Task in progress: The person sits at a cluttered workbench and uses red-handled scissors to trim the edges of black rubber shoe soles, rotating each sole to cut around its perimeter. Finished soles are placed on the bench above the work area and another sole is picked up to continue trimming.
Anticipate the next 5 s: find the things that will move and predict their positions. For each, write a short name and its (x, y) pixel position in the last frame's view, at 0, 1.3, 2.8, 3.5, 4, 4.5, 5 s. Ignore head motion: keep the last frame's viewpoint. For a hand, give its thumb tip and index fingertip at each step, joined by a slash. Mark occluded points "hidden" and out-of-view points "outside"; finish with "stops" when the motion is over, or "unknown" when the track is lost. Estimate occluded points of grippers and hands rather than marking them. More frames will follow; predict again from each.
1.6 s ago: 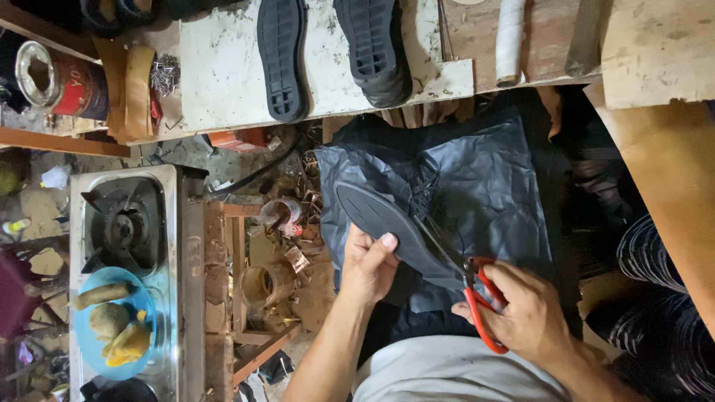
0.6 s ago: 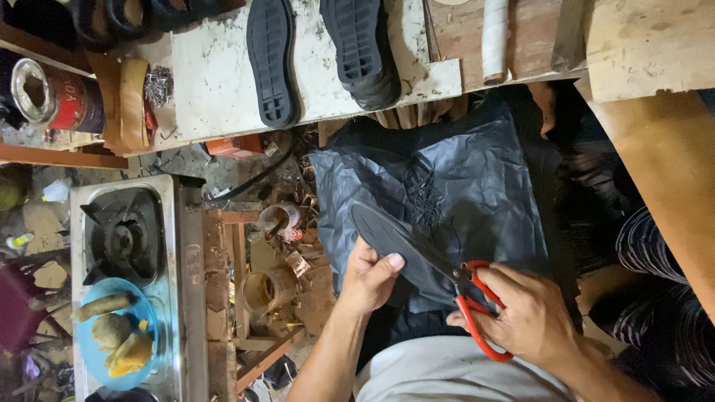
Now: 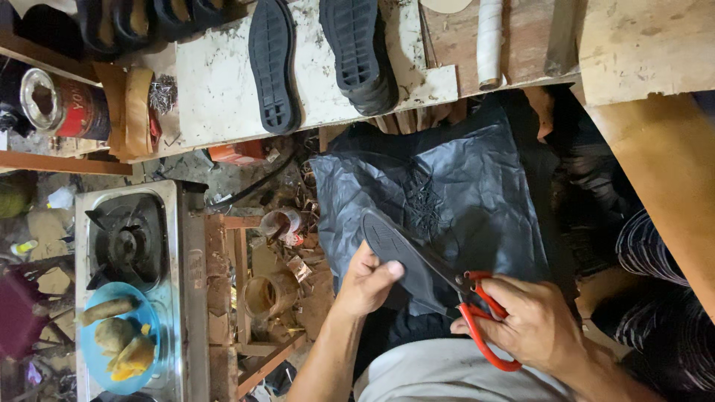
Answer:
red-handled scissors: (464, 289) (463, 273) (498, 282) (502, 292) (507, 301) (513, 305) (499, 308)
black rubber shoe sole: (407, 262) (405, 251) (400, 256) (388, 273) (387, 277) (388, 282) (398, 295)
left hand: (399, 268)/(398, 234) (392, 253)/(398, 230) (388, 255)/(398, 230) (383, 272)/(398, 249) (384, 279)/(398, 257) (385, 287)/(396, 268) (392, 303)/(402, 284)
right hand: (456, 327)/(474, 289) (453, 310)/(477, 275) (489, 324)/(510, 286) (501, 337)/(506, 281) (507, 346)/(513, 293) (525, 352)/(527, 307) (512, 360)/(530, 315)

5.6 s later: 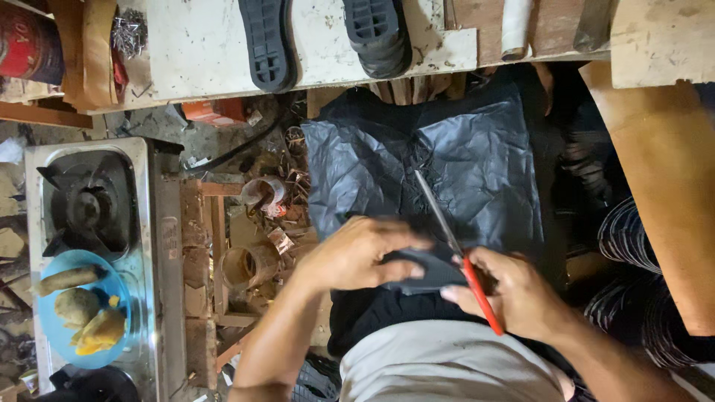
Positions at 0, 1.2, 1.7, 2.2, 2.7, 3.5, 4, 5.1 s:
red-handled scissors: (463, 260) (467, 273) (463, 273) (464, 276) (464, 280) (461, 294) (448, 284) (449, 247)
black rubber shoe sole: (416, 268) (359, 216) (367, 223) (372, 230) (380, 236) (387, 250) (406, 276) (398, 226)
left hand: (419, 276)/(428, 250) (356, 226)/(345, 194) (367, 236)/(360, 201) (375, 245)/(370, 207) (370, 234)/(368, 206) (380, 233)/(378, 213) (405, 256)/(404, 236) (371, 222)/(383, 201)
right hand: (453, 300)/(457, 269) (462, 312)/(476, 273) (458, 316)/(474, 270) (463, 323)/(476, 271) (463, 320)/(473, 281) (458, 325)/(457, 303) (443, 310)/(462, 288) (434, 287)/(463, 237)

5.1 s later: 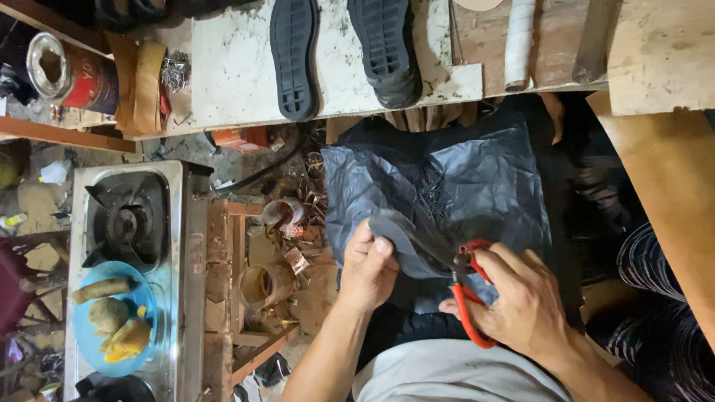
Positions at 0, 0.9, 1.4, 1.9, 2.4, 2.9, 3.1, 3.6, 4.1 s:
red-handled scissors: (459, 267) (491, 291) (468, 286) (483, 291) (515, 297) (488, 262) (472, 259) (487, 266) (494, 278)
black rubber shoe sole: (409, 246) (401, 262) (411, 268) (420, 270) (401, 265) (394, 280) (408, 256) (392, 282) (387, 299)
left hand: (383, 241)/(395, 221) (393, 269)/(404, 239) (401, 270)/(410, 238) (409, 275)/(419, 239) (398, 272)/(405, 234) (348, 207)/(400, 189) (380, 227)/(412, 203) (393, 235)/(418, 257) (400, 262)/(413, 273)
right hand: (445, 307)/(472, 257) (482, 342)/(496, 290) (459, 343)/(479, 277) (473, 348)/(498, 289) (514, 342)/(531, 297) (476, 299)/(507, 260) (463, 291)/(495, 255) (482, 307)/(509, 267) (497, 313)/(517, 261)

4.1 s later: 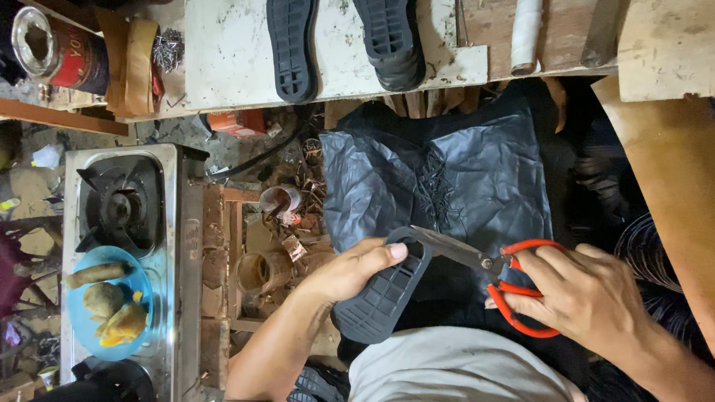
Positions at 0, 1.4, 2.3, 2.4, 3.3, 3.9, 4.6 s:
red-handled scissors: (494, 266) (486, 251) (487, 248) (485, 248) (488, 249) (496, 254) (482, 281)
black rubber shoe sole: (385, 286) (238, 9) (294, 11) (294, 12) (293, 44) stops
black rubber shoe sole: (387, 19) (387, 19) (387, 19) (387, 19) (341, 3) (434, 189) (400, 201)
left hand: (399, 249)/(412, 261) (237, 71)/(196, 42) (312, 80)/(301, 50) (313, 84)/(301, 53) (322, 53)/(320, 9) (423, 244)/(423, 200) (418, 251)/(403, 197)
right hand: (496, 301)/(517, 250) (484, 277)/(501, 254) (488, 276)/(495, 255) (487, 275)/(497, 252) (487, 270)/(503, 248) (483, 274)/(502, 268) (470, 316)/(490, 280)

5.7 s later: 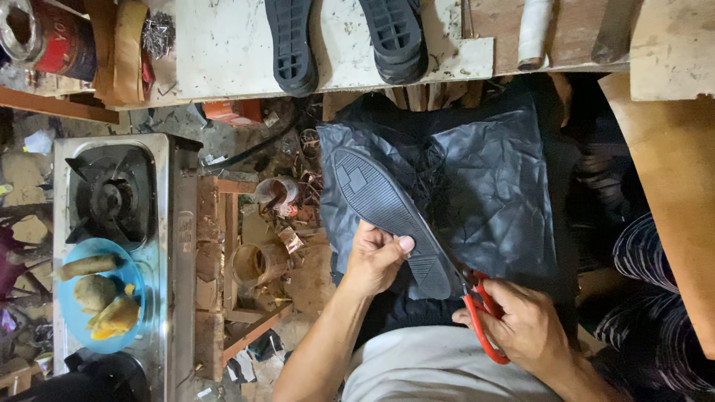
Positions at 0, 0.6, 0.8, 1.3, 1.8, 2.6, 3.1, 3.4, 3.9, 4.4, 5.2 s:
red-handled scissors: (467, 285) (464, 286) (461, 286) (464, 290) (471, 284) (447, 260) (454, 272) (455, 274) (461, 276) (468, 275) (478, 270)
black rubber shoe sole: (393, 218) (396, 231) (399, 239) (399, 239) (412, 239) (396, 223) (398, 232) (402, 235) (406, 241) (399, 232) (400, 250)
left hand: (408, 243)/(399, 212) (411, 248)/(408, 221) (413, 253)/(412, 226) (411, 258)/(409, 231) (427, 262)/(428, 239) (390, 230)/(384, 195) (395, 240)/(389, 208) (396, 245)/(393, 210) (404, 253)/(404, 221) (388, 238)/(393, 219) (390, 249)/(400, 237)
right hand: (459, 314)/(476, 296) (454, 313)/(471, 285) (449, 312)/(473, 295) (453, 320)/(470, 295) (451, 317)/(472, 302) (434, 295)/(460, 248) (439, 308)/(469, 283) (440, 310)/(466, 269) (446, 312)/(469, 272) (456, 307)/(479, 273) (465, 314)/(489, 266)

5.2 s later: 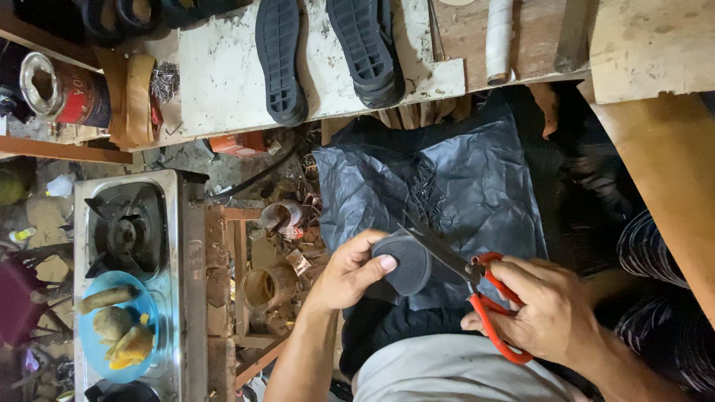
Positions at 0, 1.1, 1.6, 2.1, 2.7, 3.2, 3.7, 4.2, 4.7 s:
red-handled scissors: (474, 275) (486, 297) (491, 303) (496, 304) (500, 317) (499, 298) (483, 246) (468, 283) (469, 297)
black rubber shoe sole: (401, 262) (398, 281) (394, 284) (398, 283) (401, 296) (404, 293) (418, 261) (354, 239) (355, 244)
left hand: (389, 261)/(399, 249) (389, 278)/(399, 267) (387, 284)/(396, 273) (388, 284)/(394, 272) (387, 299)/(395, 285) (398, 302)/(405, 284) (408, 306)/(442, 305) (351, 246)/(342, 224) (357, 250)/(347, 231)
right hand: (465, 320)/(484, 270) (485, 350)/(495, 291) (490, 355)/(503, 297) (495, 351)/(507, 301) (511, 363)/(520, 324) (502, 343)/(519, 307) (459, 289)/(467, 276) (465, 330)/(471, 278) (465, 337)/(478, 297)

